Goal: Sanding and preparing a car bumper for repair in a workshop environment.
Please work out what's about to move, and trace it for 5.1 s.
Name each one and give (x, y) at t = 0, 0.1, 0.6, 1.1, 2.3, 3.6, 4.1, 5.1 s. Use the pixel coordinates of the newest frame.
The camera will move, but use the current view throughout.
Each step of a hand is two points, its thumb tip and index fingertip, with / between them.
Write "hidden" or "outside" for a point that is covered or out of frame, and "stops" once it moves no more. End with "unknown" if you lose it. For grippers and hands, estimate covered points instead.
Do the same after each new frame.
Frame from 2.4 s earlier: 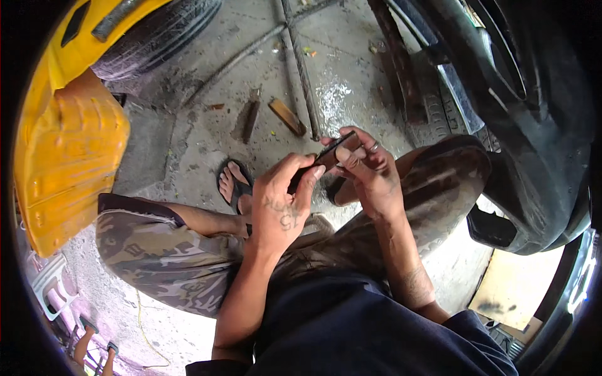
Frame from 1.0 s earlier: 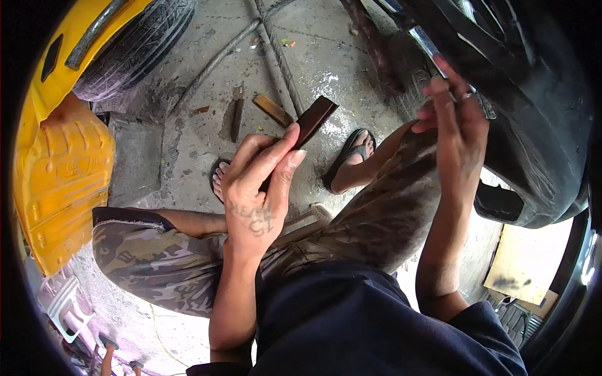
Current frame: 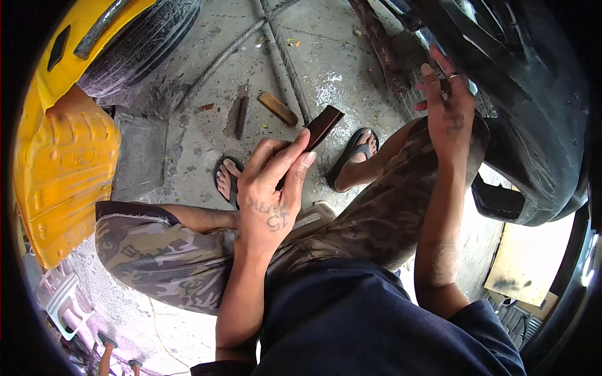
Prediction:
dark flat sanding block with sandpaper: (314, 133) (316, 133) (316, 134) (327, 72) outside outside (405, 3) (401, 9)
left hand: (307, 154)/(309, 130) (309, 155)/(311, 131) (310, 154)/(310, 131) (324, 87)/(324, 65) outside (418, 18)/(418, 4) (413, 37)/(401, 37) (410, 38)/(396, 36)
right hand: (426, 69)/(429, 52) (425, 67)/(429, 43) (416, 71)/(417, 45) (441, 63)/(435, 54) (510, 98)/(491, 55) (505, 94)/(489, 52) (510, 98)/(492, 53) (503, 97)/(485, 54)

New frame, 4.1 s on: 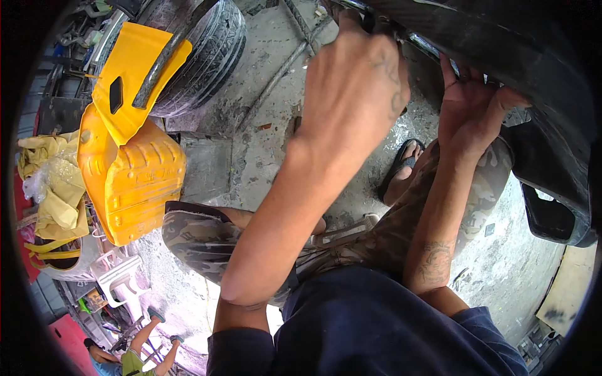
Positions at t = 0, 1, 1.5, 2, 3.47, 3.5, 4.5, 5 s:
dark flat sanding block with sandpaper: (373, 23) (373, 30) (354, 27) (349, 31) (304, 130) (303, 134) (305, 157) (315, 164)
left hand: (391, 56)/(381, 60) (389, 57)/(379, 59) (374, 35)/(364, 23) (367, 53)/(363, 34) (282, 135)/(303, 122) (281, 141)/(302, 128) (300, 172)/(297, 160) (294, 165)/(309, 176)
right hand: (521, 98)/(500, 43) (515, 98)/(495, 47) (510, 91)/(489, 42) (507, 93)/(490, 46) (502, 102)/(484, 55) (498, 101)/(481, 57) (320, 155)/(326, 155) (330, 151)/(330, 158)

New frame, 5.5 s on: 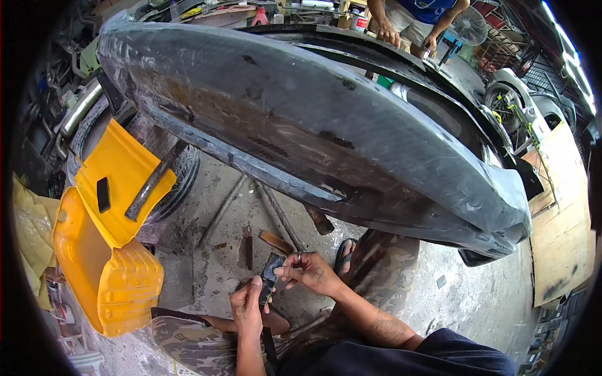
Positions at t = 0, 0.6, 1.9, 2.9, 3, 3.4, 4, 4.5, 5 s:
left hand: (256, 277)/(268, 284) (266, 277)/(264, 272) (271, 281)/(265, 273) (263, 275)/(264, 269) (262, 274)/(265, 270) (263, 276)/(268, 271) (265, 279)/(268, 275) stops
right hand: (280, 269)/(282, 271) (276, 266)/(279, 266) (273, 271)/(277, 270) (279, 261)/(274, 251) (279, 262)/(274, 253) (280, 263)/(275, 253) (280, 265)/(275, 257) stops

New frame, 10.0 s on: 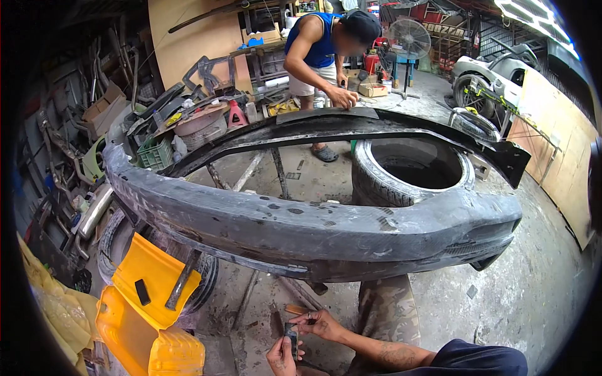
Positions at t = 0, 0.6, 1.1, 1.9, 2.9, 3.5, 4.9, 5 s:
left hand: (286, 335)/(292, 334) (277, 339)/(291, 333) (280, 332)/(289, 331) (274, 338)/(288, 335) (287, 338)/(282, 329) (289, 336)/(286, 327) stops
right hand: (298, 326)/(291, 321) (293, 327)/(285, 322) (297, 325)/(288, 320) (292, 329)/(284, 323) (293, 337)/(291, 319) (308, 312)/(305, 324) (361, 267)/(351, 255) (361, 269)/(350, 257)

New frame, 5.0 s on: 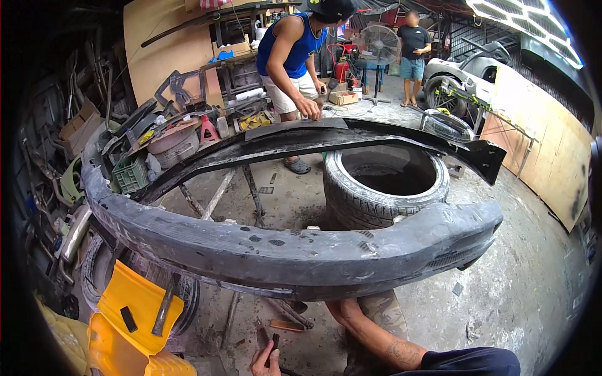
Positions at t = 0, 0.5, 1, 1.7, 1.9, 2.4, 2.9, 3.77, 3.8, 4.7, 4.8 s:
dark flat sanding block with sandpaper: (274, 344) (277, 344) (257, 344) (222, 329) (241, 344) (245, 343) (244, 345) (242, 339) (234, 336) (196, 205) (182, 252)
left hand: (275, 348)/(269, 341) (279, 348)/(273, 340) (261, 348)/(254, 339) (223, 335)/(218, 325) (241, 344)/(236, 335) (247, 347)/(243, 338) (248, 347)/(244, 339) (238, 345)/(235, 336) (233, 343)/(231, 333) (186, 215)/(193, 194) (171, 262)/(174, 241)

